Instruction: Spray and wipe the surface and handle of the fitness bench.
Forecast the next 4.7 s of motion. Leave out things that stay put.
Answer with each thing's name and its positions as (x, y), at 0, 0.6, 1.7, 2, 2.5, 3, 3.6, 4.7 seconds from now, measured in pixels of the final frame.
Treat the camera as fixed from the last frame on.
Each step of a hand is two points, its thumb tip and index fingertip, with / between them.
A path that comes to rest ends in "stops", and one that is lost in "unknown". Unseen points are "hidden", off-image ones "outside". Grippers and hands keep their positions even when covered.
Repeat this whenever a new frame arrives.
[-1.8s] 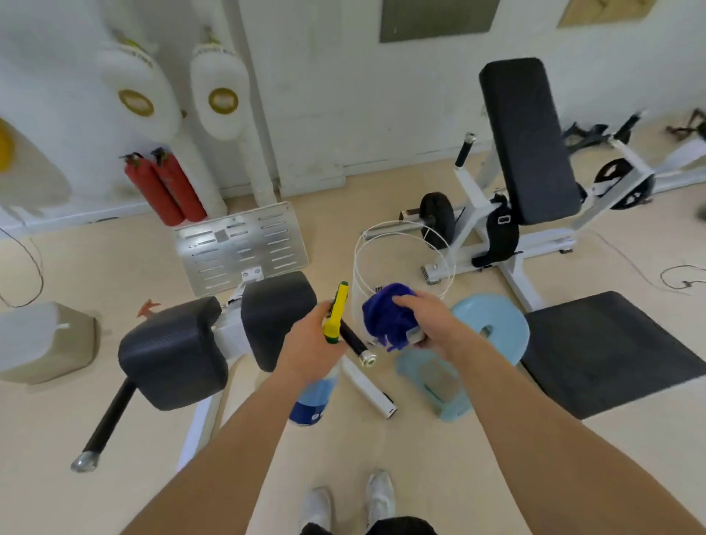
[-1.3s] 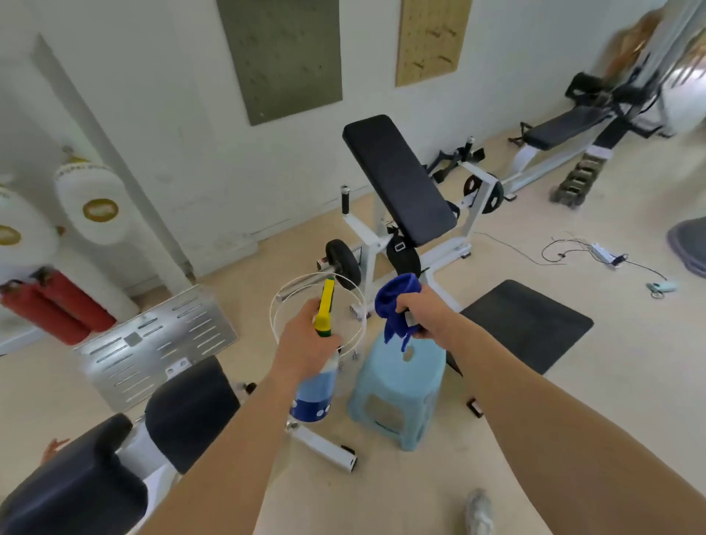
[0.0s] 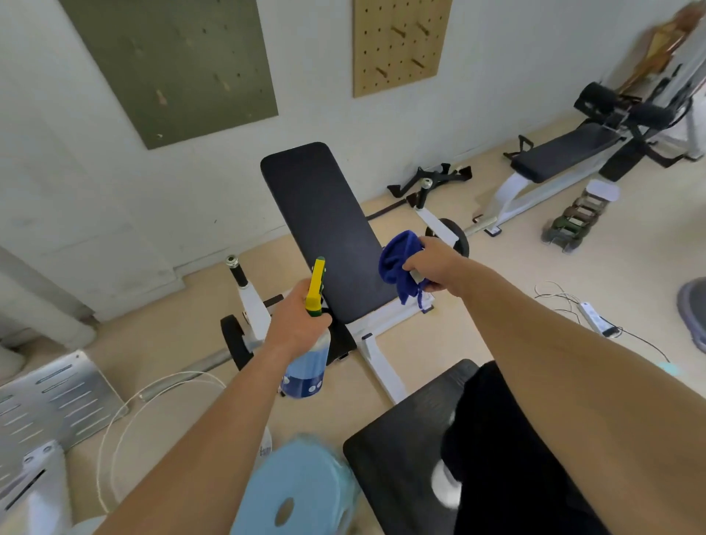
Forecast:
blue spray bottle with yellow trigger: (309, 353) (357, 214) (325, 182) (311, 189) (305, 197) (292, 197) (289, 196) (331, 202)
dark blue cleaning cloth: (399, 263) (378, 170) (359, 147) (336, 144) (319, 135) (301, 174) (294, 201) (327, 176)
left hand: (329, 312)/(322, 292) (358, 195)/(352, 180) (325, 165)/(317, 158) (311, 173)/(304, 168) (305, 183)/(300, 178) (290, 187)/(286, 178) (286, 186)/(281, 177) (329, 190)/(326, 183)
right hand: (407, 267)/(403, 254) (386, 171)/(378, 170) (364, 142)/(362, 142) (344, 141)/(337, 138) (320, 138)/(323, 131) (305, 189)/(297, 181) (306, 206)/(289, 202) (345, 186)/(329, 176)

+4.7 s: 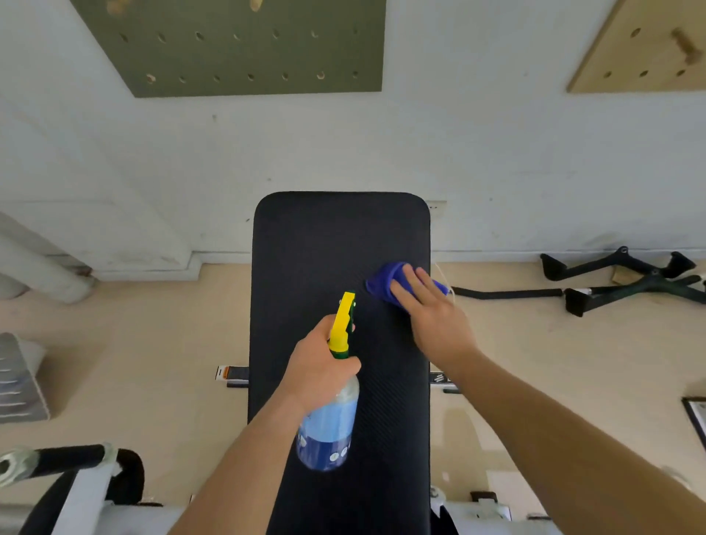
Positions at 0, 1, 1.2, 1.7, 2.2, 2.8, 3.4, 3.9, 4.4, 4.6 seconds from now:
blue spray bottle with yellow trigger: (332, 406) (292, 397) (299, 386) (345, 335) (315, 332) (229, 336) (207, 361) (228, 425) (226, 469) (196, 458)
dark blue cleaning cloth: (393, 282) (358, 370) (383, 265) (417, 314) (419, 189) (276, 236) (261, 275) (317, 324) (297, 297) (287, 328)
left hand: (351, 361)/(356, 332) (323, 353)/(329, 331) (330, 351)/(337, 328) (370, 309)/(370, 292) (338, 295)/(334, 282) (248, 294)/(245, 282) (229, 318)/(232, 299) (257, 388)/(264, 364) (254, 426)/(258, 405) (224, 422)/(234, 393)
right hand: (423, 324)/(396, 286) (381, 408)/(350, 377) (405, 274)/(387, 237) (441, 330)/(427, 293) (452, 209)/(436, 179) (294, 266)/(283, 252) (285, 313)/(261, 298) (346, 355)/(327, 346) (317, 345)/(293, 331) (325, 330)/(305, 320)

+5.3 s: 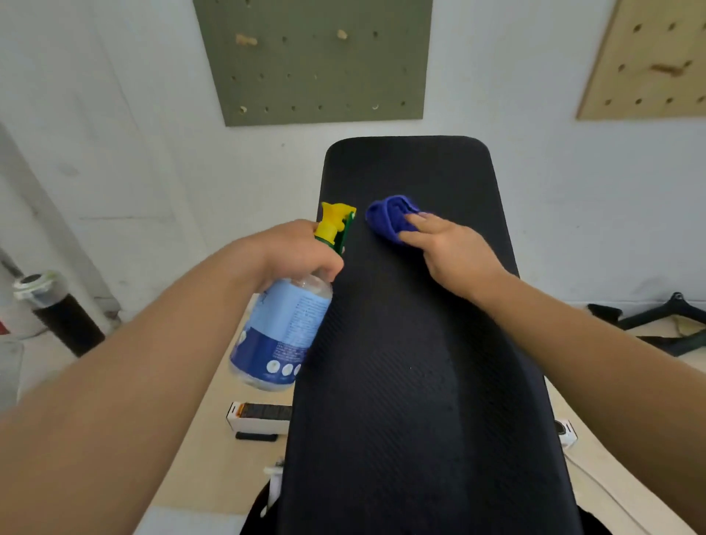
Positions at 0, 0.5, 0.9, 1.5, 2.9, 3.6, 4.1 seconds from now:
blue spray bottle with yellow trigger: (292, 310) (326, 400) (353, 335) (379, 341) (302, 416) (277, 531) outside
dark blue cleaning cloth: (393, 217) (416, 289) (438, 262) (484, 246) (417, 265) (381, 271) (324, 288)
left hand: (330, 283)/(335, 266) (364, 362)/(368, 332) (390, 309)/(386, 290) (418, 313)/(412, 293) (332, 365)/(346, 325) (302, 465)/(319, 409) (292, 472)/(307, 417)
right hand: (430, 246)/(399, 231) (464, 314)/(427, 292) (471, 311)/(436, 292) (513, 258)/(509, 231) (451, 275)/(429, 240) (422, 271)/(399, 245) (343, 326)/(329, 289)

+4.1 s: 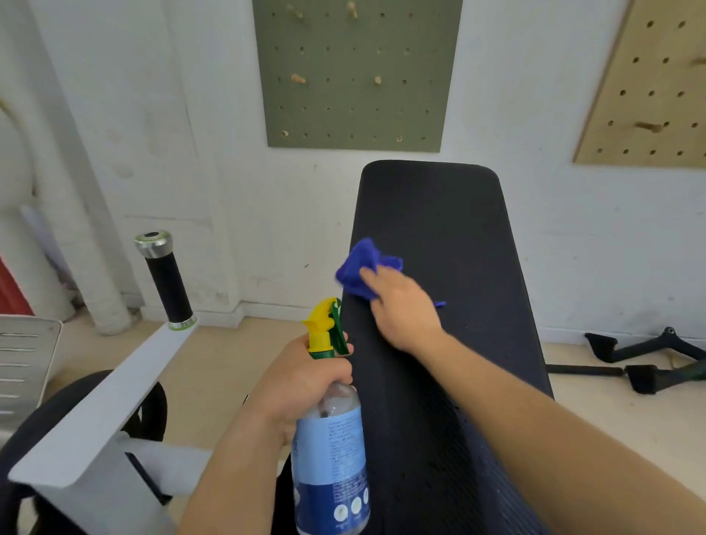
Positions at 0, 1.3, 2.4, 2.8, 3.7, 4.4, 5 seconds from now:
blue spray bottle with yellow trigger: (330, 439) (434, 469) (411, 453) (375, 434) outside outside outside
dark blue cleaning cloth: (364, 268) (497, 346) (437, 350) (390, 315) (593, 393) (408, 355) (331, 393)
left hand: (349, 381)/(355, 352) (466, 408)/(466, 373) (439, 396)/(435, 371) (399, 379)/(393, 360) (415, 508)/(417, 456) (357, 485)/(363, 442) (296, 478)/(305, 443)
right hand: (378, 299)/(367, 270) (535, 371)/(523, 334) (463, 368)/(425, 339) (409, 350)/(391, 312) (609, 428)/(616, 377) (407, 396)/(408, 347) (365, 450)/(336, 412)

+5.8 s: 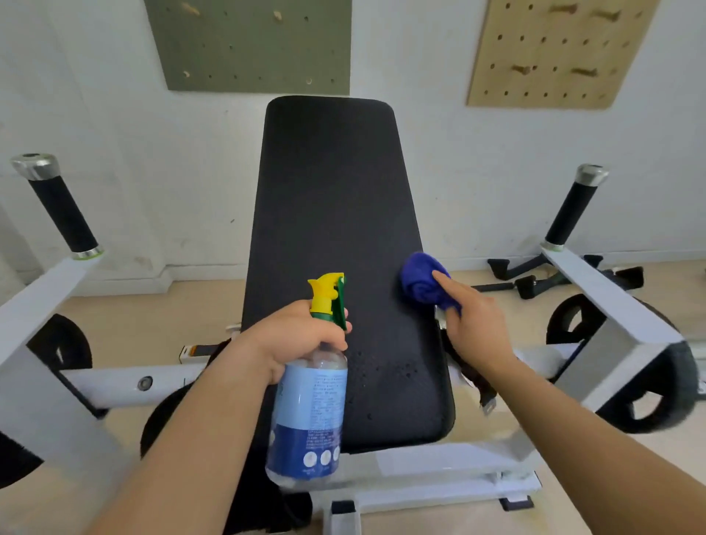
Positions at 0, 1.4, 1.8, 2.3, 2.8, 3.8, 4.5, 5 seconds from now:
blue spray bottle with yellow trigger: (312, 397) (245, 415) (206, 469) outside outside outside outside outside
dark blue cleaning cloth: (426, 280) (305, 342) (326, 318) (358, 307) (267, 372) (363, 333) (486, 326) (452, 297)
left hand: (344, 352)/(352, 330) (287, 365)/(292, 337) (247, 412)/(263, 375) (238, 498)/(250, 456) (195, 523)/(217, 453) (290, 471)/(300, 419) (383, 501)/(384, 468) (340, 492)/(349, 454)
right hand: (451, 309)/(435, 273) (318, 368)/(288, 352) (351, 346)/(322, 324) (380, 316)/(366, 283) (289, 423)/(267, 380) (398, 358)/(374, 335) (520, 353)/(500, 315) (481, 320)/(470, 285)

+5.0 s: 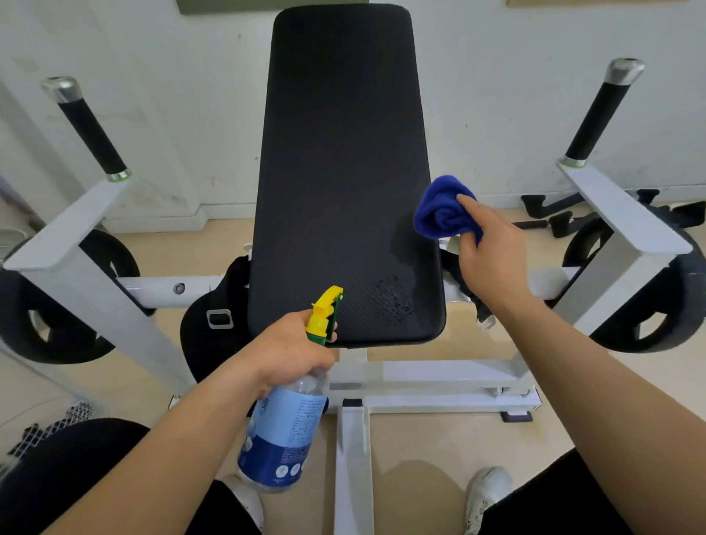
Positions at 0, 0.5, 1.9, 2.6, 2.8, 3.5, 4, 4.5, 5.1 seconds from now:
blue spray bottle with yellow trigger: (290, 410) (271, 401) (219, 382) (267, 382) (319, 400) (436, 499) (377, 474) (325, 480) (290, 487)
dark blue cleaning cloth: (445, 210) (351, 315) (295, 297) (353, 330) (443, 298) (521, 318) (436, 318) (446, 327) (432, 383)
left hand: (327, 366)/(338, 340) (306, 355)/(316, 324) (254, 334)/(262, 299) (303, 338)/(314, 305) (353, 358)/(365, 326) (452, 442)/(449, 419) (391, 418)/(391, 382) (354, 424)/(356, 390) (328, 444)/(338, 408)
right hand: (472, 232)/(464, 198) (384, 330)/(355, 321) (318, 335)/(288, 315) (400, 345)/(361, 330) (480, 337)/(454, 301) (548, 328)/(531, 296) (435, 349)/(449, 312) (431, 338)/(457, 323) (438, 379)/(436, 374)

